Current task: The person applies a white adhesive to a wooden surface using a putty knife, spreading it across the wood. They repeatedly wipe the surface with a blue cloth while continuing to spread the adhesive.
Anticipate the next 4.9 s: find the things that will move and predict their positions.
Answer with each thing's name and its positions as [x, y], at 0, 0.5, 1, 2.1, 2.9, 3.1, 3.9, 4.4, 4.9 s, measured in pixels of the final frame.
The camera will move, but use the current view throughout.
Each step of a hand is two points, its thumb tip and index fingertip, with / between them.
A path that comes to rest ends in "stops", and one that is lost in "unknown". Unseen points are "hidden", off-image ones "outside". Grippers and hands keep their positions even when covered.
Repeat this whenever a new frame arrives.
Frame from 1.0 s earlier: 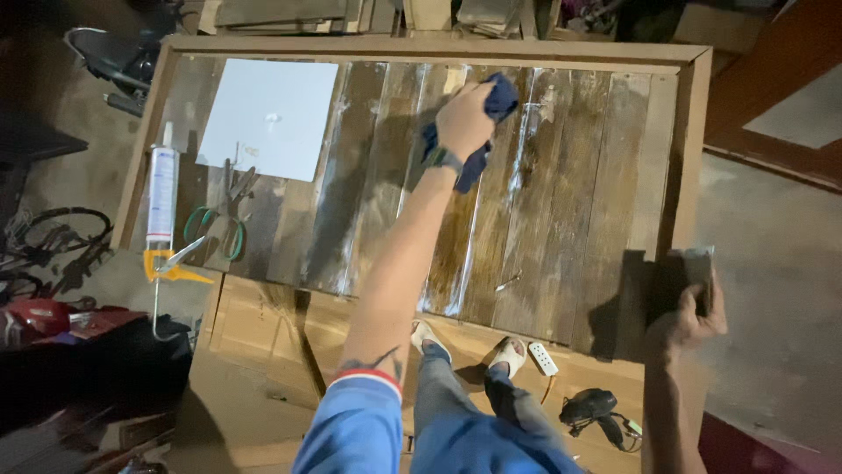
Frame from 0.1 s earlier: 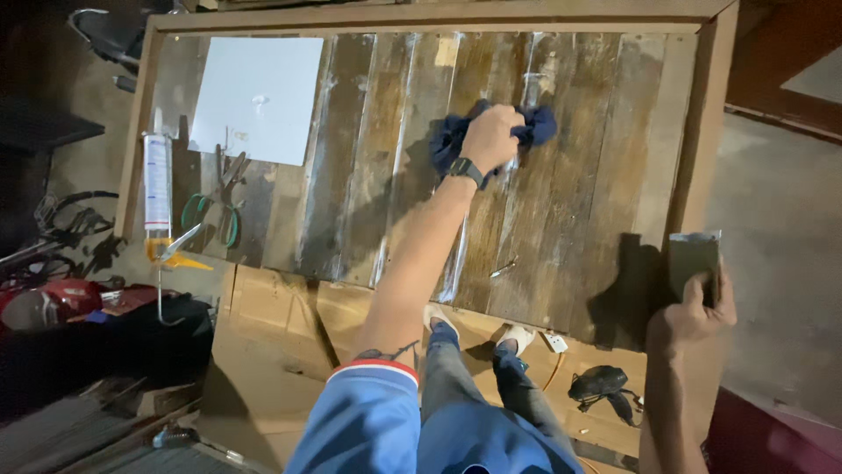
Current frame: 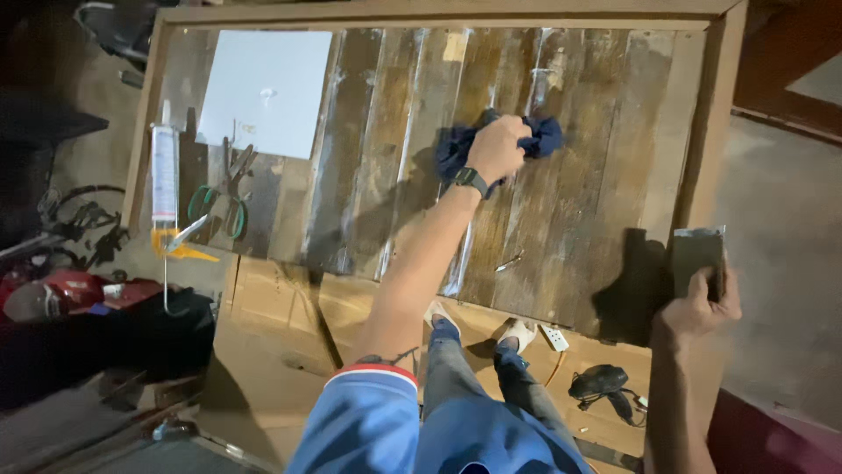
dark blue cloth: [499, 145] [480, 223] [486, 186] [322, 206] [298, 204] [302, 203] [307, 208] [347, 217] [351, 215]
flat metal putty knife: [697, 261] [690, 261] [692, 257] [285, 115] [281, 91] [285, 95] [330, 86] [578, 96] [554, 86]
left hand: [518, 148]/[523, 147] [490, 205]/[495, 207] [507, 205]/[514, 204] [323, 209]/[314, 210] [299, 204]/[300, 205] [304, 206]/[300, 211] [307, 208]/[301, 207] [347, 208]/[346, 198] [352, 213]/[350, 204]
right hand: [707, 273]/[703, 266] [694, 271]/[702, 259] [700, 263]/[712, 242] [290, 113]/[288, 111] [288, 82]/[286, 88] [288, 88]/[288, 90] [325, 83]/[340, 72] [593, 87]/[563, 83] [575, 86]/[541, 86]

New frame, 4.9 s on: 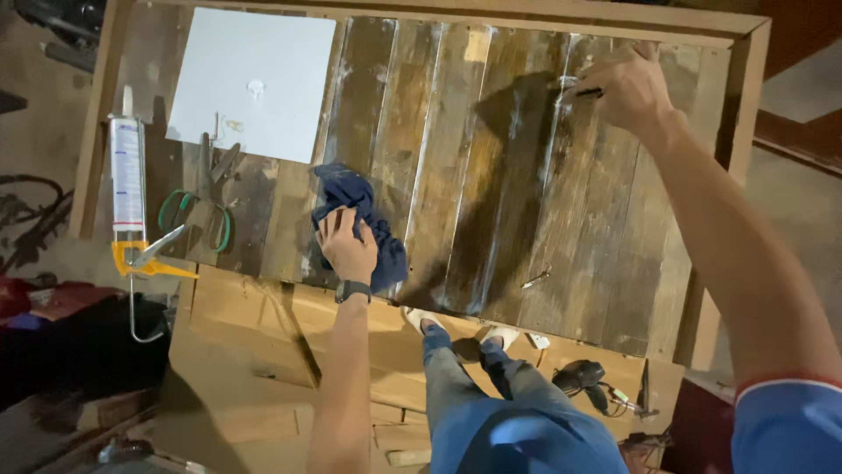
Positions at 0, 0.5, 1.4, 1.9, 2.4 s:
flat metal putty knife: [584, 93] [579, 96] [575, 159] [558, 186] [566, 184]
right hand: [606, 95]/[571, 94] [582, 99]/[567, 101] [575, 143]/[559, 152] [579, 193]/[555, 194] [569, 195]/[566, 191]

